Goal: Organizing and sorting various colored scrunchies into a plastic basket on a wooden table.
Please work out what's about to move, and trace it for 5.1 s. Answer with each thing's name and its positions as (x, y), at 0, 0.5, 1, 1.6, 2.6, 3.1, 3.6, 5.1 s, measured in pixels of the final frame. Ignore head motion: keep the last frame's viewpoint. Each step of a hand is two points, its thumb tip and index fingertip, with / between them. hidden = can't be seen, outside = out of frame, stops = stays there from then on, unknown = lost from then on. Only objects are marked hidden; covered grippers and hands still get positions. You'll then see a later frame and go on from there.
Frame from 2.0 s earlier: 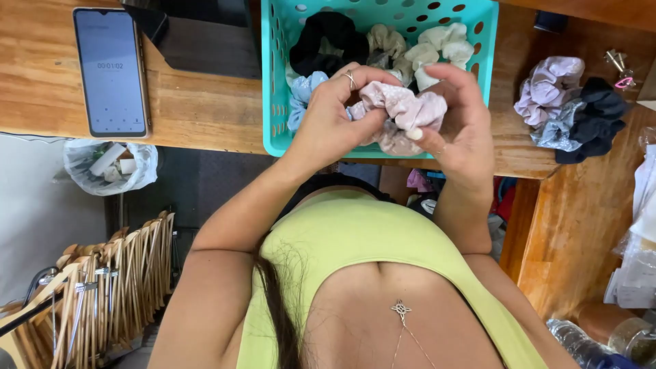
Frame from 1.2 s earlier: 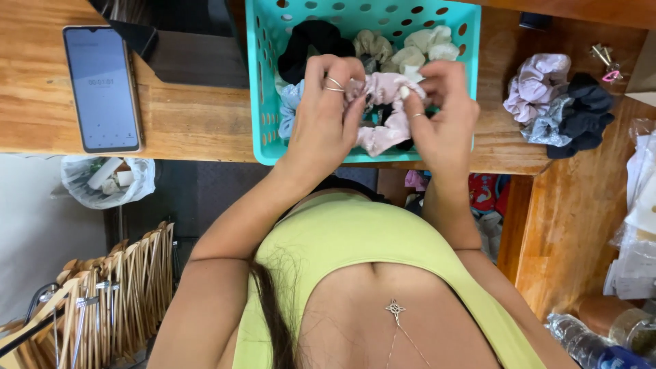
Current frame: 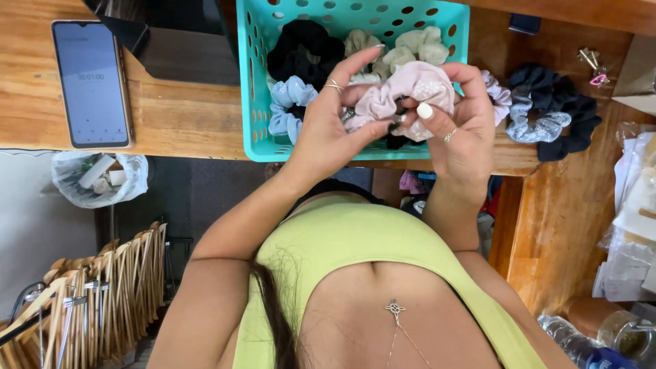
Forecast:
dusty pink floral scrunchie: (408, 100) (406, 81) (403, 40) stops
pale pink scrunchie: (496, 99) (496, 99) (496, 99) (529, 67) (415, 109) (420, 97) stops
grey patterned scrunchie: (536, 118) (536, 118) (536, 118) (536, 118) (536, 118) (534, 117) (499, 81) (320, 83)
black scrunchie: (536, 84) (536, 84) (536, 84) (536, 84) (536, 84) (536, 84) hidden (499, 86)
left hand: (390, 126)/(376, 53) (350, 99)/(373, 94) (367, 115)/(366, 57) (366, 117)/(364, 68) (383, 139)/(387, 71) (364, 131)/(366, 94) (397, 135)/(389, 69) (326, 100)/(318, 51)
right hand: (425, 109)/(439, 75) (433, 82)/(457, 69) (493, 63)/(504, 35) (531, 93)/(542, 77) (439, 106)/(444, 91) (511, 121)/(530, 117) (505, 127)/(511, 106) (487, 105)/(501, 112)

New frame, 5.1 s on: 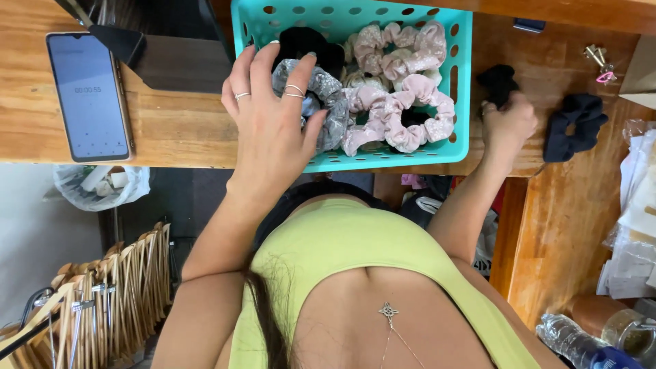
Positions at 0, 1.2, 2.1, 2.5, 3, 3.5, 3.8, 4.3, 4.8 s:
grey patterned scrunchie: (313, 100) (290, 101) (290, 101) (290, 101) (290, 101) (290, 101) (290, 101) (290, 101) (299, 102)
black scrunchie: (499, 86) (382, 119) (382, 119) (382, 119) (382, 119) (381, 110) (401, 113) (497, 104) (493, 59)
large black scrunchie: (574, 126) (574, 126) (481, 104) (382, 103) (345, 56) stops
left hand: (321, 109)/(312, 61) (365, 133)/(349, 102) (392, 151)/(373, 68) (343, 113)/(318, 67) (334, 115)/(326, 58) (330, 120)/(366, 108) (317, 117)/(330, 108) (365, 140)/(358, 98) (312, 133)/(322, 122)
right hand: (488, 104)/(501, 111) (457, 96)/(491, 71) (484, 140)/(502, 125) (450, 109)/(460, 91) (427, 75)/(426, 32) (415, 111)/(398, 105) (446, 118)/(446, 94) (528, 97)/(560, 92) (477, 96)/(464, 89)

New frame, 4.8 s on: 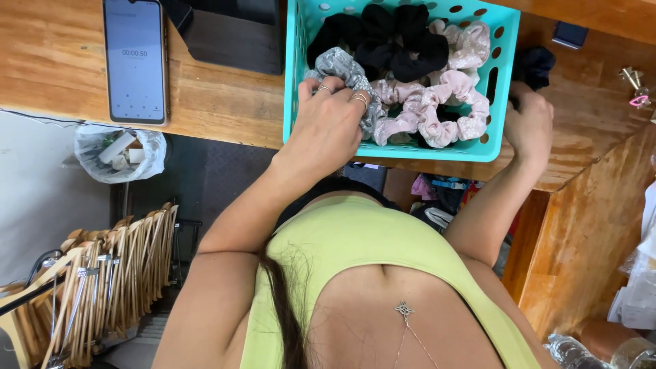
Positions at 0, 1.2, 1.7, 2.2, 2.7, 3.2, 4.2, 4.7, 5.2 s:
pink patterned scrunchie: (396, 111) (396, 111) (396, 111) (401, 105) (406, 100) (420, 97) (464, 116) (582, 90) (560, 99)
pale pink scrunchie: (453, 109) (453, 109) (453, 109) (471, 114) (593, 116) (538, 90) stops
grey patterned scrunchie: (346, 84) (536, 153) (529, 124) (520, 139) stops
light blue scrunchie: (345, 99) (345, 99) (345, 99) (345, 99) (345, 99) (345, 99) (345, 99) (347, 108) (357, 92)
left hand: (345, 123)/(357, 112) (427, 142)/(465, 111) (410, 133)/(403, 151) (429, 116)/(438, 121) (390, 117)/(404, 136) (392, 104)/(393, 89) (395, 107)/(395, 76) (351, 128)/(342, 100) (347, 97)/(340, 93)
right hand: (510, 106)/(496, 98) (568, 149)/(616, 135) (546, 109)/(560, 105) (480, 133)/(496, 88) (623, 118)/outside (574, 87)/(599, 82) (501, 118)/(531, 88) (623, 90)/(655, 84) (588, 93)/(638, 98)

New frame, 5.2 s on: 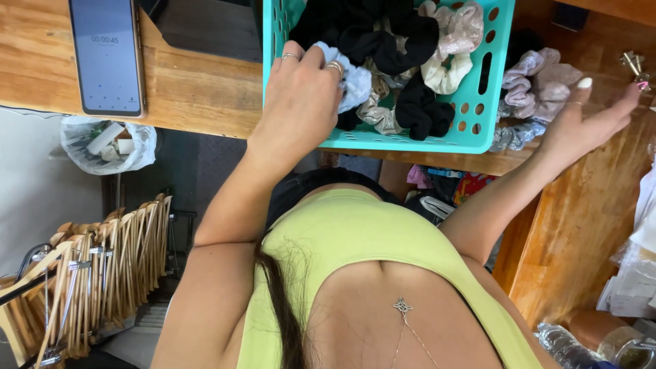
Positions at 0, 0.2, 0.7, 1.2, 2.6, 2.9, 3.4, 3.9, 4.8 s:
large black scrunchie: (392, 33) (392, 33) (392, 33) (392, 33) (392, 33) (392, 33) (392, 33) (392, 33) (368, 108)
light blue scrunchie: (343, 80) (379, 70) (405, 100) (529, 139) (509, 115) stops
black scrunchie: (423, 110) (423, 110) (423, 110) (423, 110) (411, 96) (416, 92) (454, 112) (526, 67) (516, 63)
left hand: (336, 85)/(329, 81) (365, 77)/(371, 78) (361, 73)/(385, 88) (399, 141)/(422, 86) (388, 123)/(384, 43) (373, 92)/(374, 82) (392, 114)/(394, 84) (317, 53)/(316, 38) (354, 99)/(359, 66)
right hand: (589, 79)/(640, 85) (561, 74)/(576, 69) (467, 108)/(461, 74) (582, 148)/(620, 119) (416, 107)/(421, 94) (464, 85)/(467, 59) (513, 107)/(530, 84) (556, 67)/(570, 58) (394, 140)/(385, 113)

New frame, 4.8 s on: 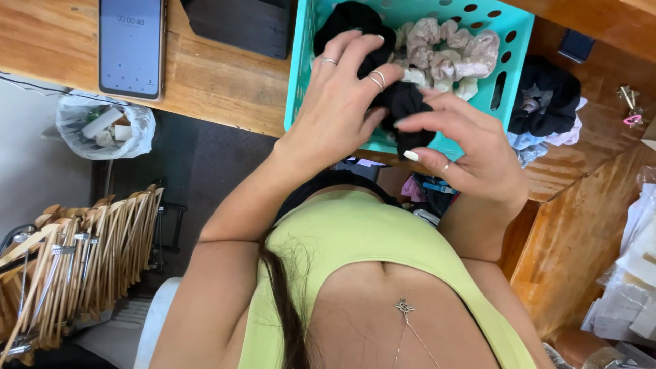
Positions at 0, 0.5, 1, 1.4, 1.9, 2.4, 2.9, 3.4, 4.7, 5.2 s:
large black scrunchie: (405, 115) (447, 124) (653, 118) (602, 118) stops
beige floral scrunchie: (399, 105) (399, 105) (406, 119) (394, 114) (435, 96) (421, 98) (434, 110) (485, 116) (573, 99) (573, 99)
ivory embroidered scrunchie: (412, 78) (412, 78) (412, 78) (412, 78) hidden hidden hidden hidden (398, 78) (426, 102)
left hand: (377, 107)/(388, 76) (364, 110)/(359, 95) (370, 109)/(387, 119) (367, 111)/(372, 120) (421, 71)/(425, 64) (344, 12)/(383, 50) (400, 130)/(416, 81) (424, 148)/(439, 75) (369, 103)/(368, 80) (398, 96)/(396, 79)
right hand: (417, 150)/(409, 123) (501, 134)/(510, 120) (653, 136)/outside (596, 117)/(598, 88) (470, 100)/(464, 70) (535, 93)/(498, 68) (478, 133)/(478, 95) (546, 142)/(564, 119) (432, 103)/(427, 113) (464, 84)/(485, 67)

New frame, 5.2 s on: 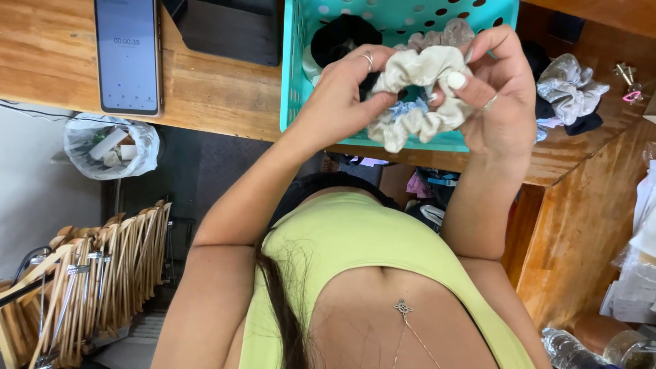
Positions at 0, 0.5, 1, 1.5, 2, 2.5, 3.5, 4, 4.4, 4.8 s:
ivory embroidered scrunchie: (420, 97) (422, 96) (593, 77) (530, 53) hidden hidden hidden hidden hidden hidden
black scrunchie: (344, 39) (344, 39) (340, 41) (355, 53) (396, 93) (489, 98) (513, 62) stops
black scrunchie: (338, 81) (338, 81) (338, 81) (338, 81) hidden hidden (415, 75) (399, 80) (405, 85) (419, 109)
left hand: (392, 94)/(389, 77) (349, 73)/(344, 53) (347, 88)/(344, 83) (334, 70)/(344, 62) (372, 62)/(368, 61) (387, 92)/(383, 64) (403, 90)/(404, 75) (319, 72)/(319, 48) (339, 80)/(342, 72) (399, 113)/(411, 46)
right hand: (456, 76)/(476, 58) (535, 72)/(539, 44) (631, 99)/(626, 78) (542, 82)/(530, 58) (446, 90)/(437, 59) (526, 89)/(549, 69) (423, 101)/(481, 25) (473, 95)/(466, 53) (449, 106)/(460, 79) (450, 128)/(458, 99)

